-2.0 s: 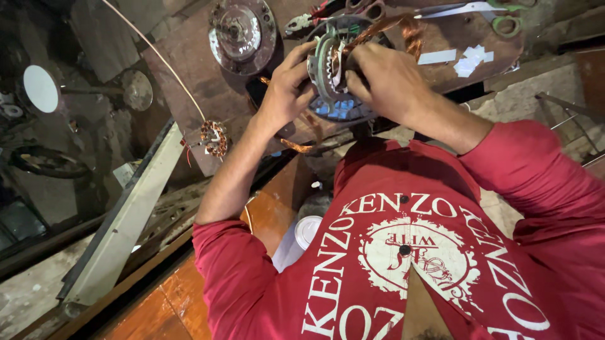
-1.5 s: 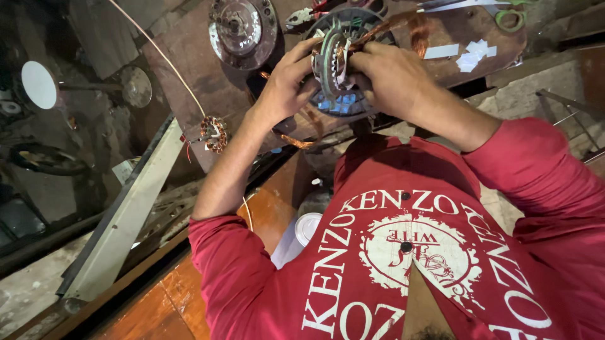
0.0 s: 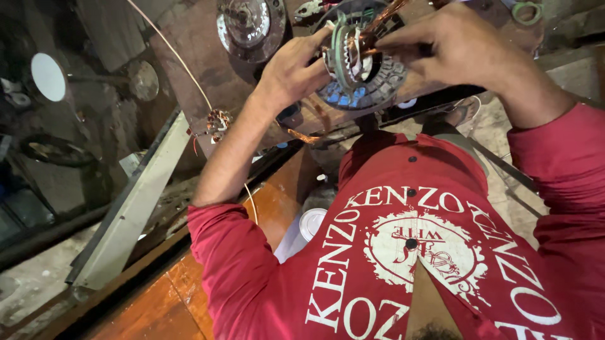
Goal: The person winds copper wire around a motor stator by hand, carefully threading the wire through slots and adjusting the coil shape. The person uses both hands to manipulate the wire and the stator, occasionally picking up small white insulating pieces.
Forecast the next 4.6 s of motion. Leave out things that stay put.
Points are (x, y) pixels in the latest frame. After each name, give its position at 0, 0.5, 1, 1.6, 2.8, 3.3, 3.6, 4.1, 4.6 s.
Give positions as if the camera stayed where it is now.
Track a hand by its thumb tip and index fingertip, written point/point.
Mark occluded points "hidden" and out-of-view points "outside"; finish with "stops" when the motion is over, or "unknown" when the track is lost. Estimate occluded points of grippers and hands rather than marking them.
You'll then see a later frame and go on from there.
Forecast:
green motor stator: (347, 53) (338, 45) (346, 48) (343, 48) (343, 49) (345, 50) (344, 48) (350, 42) (347, 47)
copper wire coil: (383, 19) (397, 2) outside (383, 11) (376, 19) (375, 25) (371, 26) (381, 15) (380, 13)
left hand: (332, 74)/(336, 51) (327, 61)/(328, 41) (331, 68)/(346, 46) (333, 66)/(343, 46) (338, 67)/(343, 48) (328, 67)/(345, 38) (333, 68)/(346, 39) (339, 63)/(348, 41) (341, 62)/(344, 40)
right hand: (414, 65)/(378, 41) (378, 71)/(365, 52) (365, 67)/(358, 49) (368, 62)/(366, 45) (373, 66)/(366, 49) (369, 69)/(368, 52) (364, 64)/(365, 44) (371, 63)/(371, 45) (377, 61)/(373, 50)

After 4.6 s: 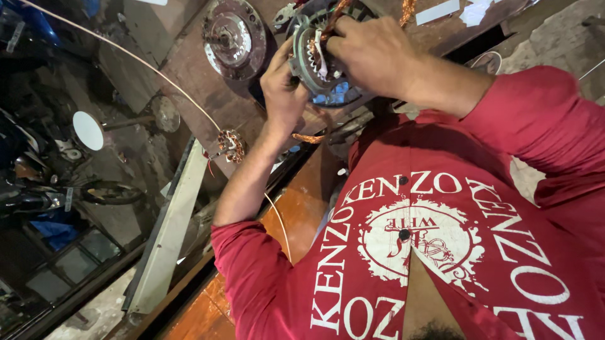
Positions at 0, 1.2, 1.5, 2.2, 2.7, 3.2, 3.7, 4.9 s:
copper wire coil: (338, 13) (343, 19) (338, 18) outside (366, 25) (391, 25) (387, 38) (318, 50)
left hand: (314, 69)/(310, 48) (311, 75)/(318, 56) (305, 73)/(313, 54) (318, 62)/(301, 18) (318, 65)/(307, 30) (317, 69)/(308, 31) (315, 62)/(306, 26) (321, 61)/(308, 38)
right hand: (348, 60)/(340, 51) (347, 62)/(336, 43) (342, 62)/(336, 46) (356, 72)/(334, 53) (405, 60)/(394, 32) outside (393, 189)/(390, 186) (341, 72)/(331, 68)

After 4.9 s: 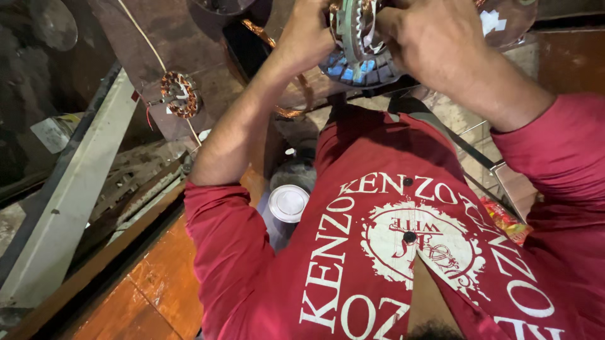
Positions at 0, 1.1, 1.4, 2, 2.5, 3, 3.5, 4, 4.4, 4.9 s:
green motor stator: (354, 26) (356, 24) (355, 22) (339, 17) (345, 30) (340, 35) (338, 35) (353, 45) (341, 49) (344, 51)
copper wire coil: (378, 8) outside outside (393, 58) (375, 35) (386, 78) (385, 80) (387, 65) (407, 53) (413, 47)
left hand: (357, 25)/outside (357, 34)/outside (355, 22)/outside (356, 19)/outside (329, 24)/outside (315, 24)/outside (320, 31)/(331, 9) (327, 48)/(341, 7) (321, 53)/(329, 31) (323, 49)/(327, 43)
right hand: (391, 42)/(384, 33) (412, 58)/(385, 34) (412, 39)/(421, 11) (425, 46)/(425, 24) (389, 75)/(360, 53) (386, 75)/(359, 55) (386, 69)/(366, 56) (394, 71)/(390, 51) (368, 97)/(373, 66) (405, 103)/(385, 83)

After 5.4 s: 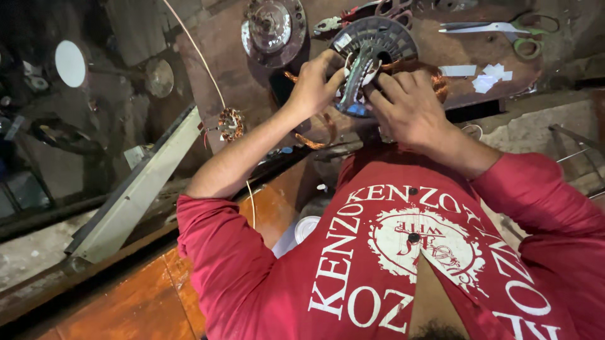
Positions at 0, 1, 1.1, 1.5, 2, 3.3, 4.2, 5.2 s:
green motor stator: (358, 74) (375, 76) (370, 75) (357, 56) (366, 49) (379, 38) stops
copper wire coil: (425, 74) (408, 71) (407, 67) (388, 82) (373, 60) (371, 95) (373, 87) (353, 76)
left hand: (343, 72)/(342, 65) (355, 72)/(342, 53) (364, 105)/(345, 67) (334, 68)/(340, 54) (342, 70)/(350, 56) (350, 95)/(361, 78) (377, 116)/(381, 110) (341, 113)/(352, 114)
right hand: (371, 107)/(367, 85) (389, 113)/(386, 96) (387, 113)/(386, 97) (469, 89)/(479, 61) (365, 124)/(379, 86) (404, 137)/(402, 123) (391, 136)/(390, 122) (458, 76)/(456, 72)

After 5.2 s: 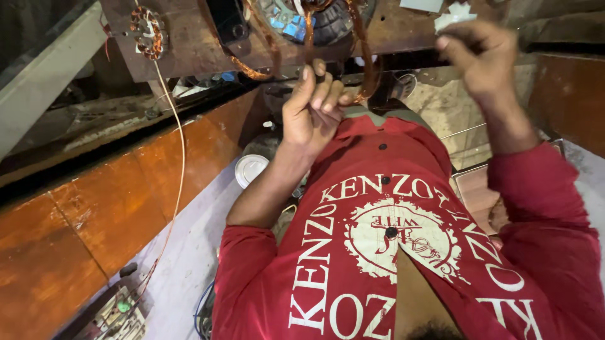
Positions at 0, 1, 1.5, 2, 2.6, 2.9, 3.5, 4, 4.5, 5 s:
copper wire coil: (359, 61) (359, 48) (415, 35) (423, 24) stops
thin wire strand: hidden hidden hidden hidden hidden hidden hidden hidden (417, 89) (399, 116)
left hand: (303, 68)/(317, 73) (318, 58)/(330, 56) (385, 72)/(387, 47) (434, 127)/(445, 93) (424, 147)/(435, 128) (402, 133)/(413, 138) (383, 126)/(388, 126) (316, 94)/(327, 100) (404, 155)/(411, 146) (396, 129)/(395, 116)
right hand: (443, 43)/(442, 37) (563, 27)/(570, 14) (520, 135)/(529, 121) (450, 194)/(446, 188) (441, 191)/(435, 186) (445, 163)/(443, 153) (420, 78)/(413, 75) (471, 73)/(460, 72) (426, 89)/(420, 81) (411, 109)/(410, 104)

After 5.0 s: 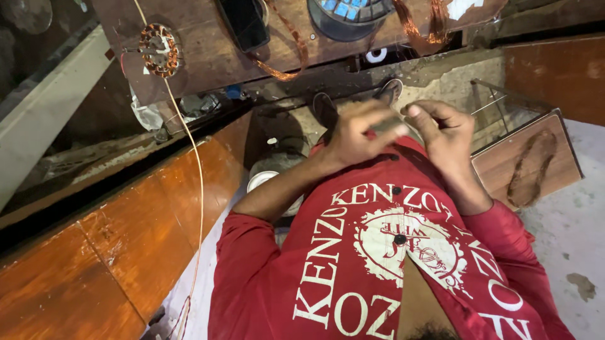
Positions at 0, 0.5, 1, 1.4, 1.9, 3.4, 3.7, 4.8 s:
thin wire strand: (402, 118) (398, 112) (404, 106) (398, 89) (403, 82) (394, 86) (389, 88) (381, 119)
left hand: (401, 130)/(399, 118) (393, 83)/(402, 56) (365, 65)/(376, 55) (365, 77)/(365, 70) (383, 104)/(393, 91) (331, 80)/(332, 52) (358, 69)/(355, 51) (357, 70)/(379, 72)
right hand: (413, 111)/(411, 107) (406, 121)/(401, 122) (416, 112)/(411, 113) (415, 101)/(415, 95) (398, 103)/(403, 100) (406, 91)/(403, 78) (399, 99)/(396, 88) (383, 135)/(382, 121)

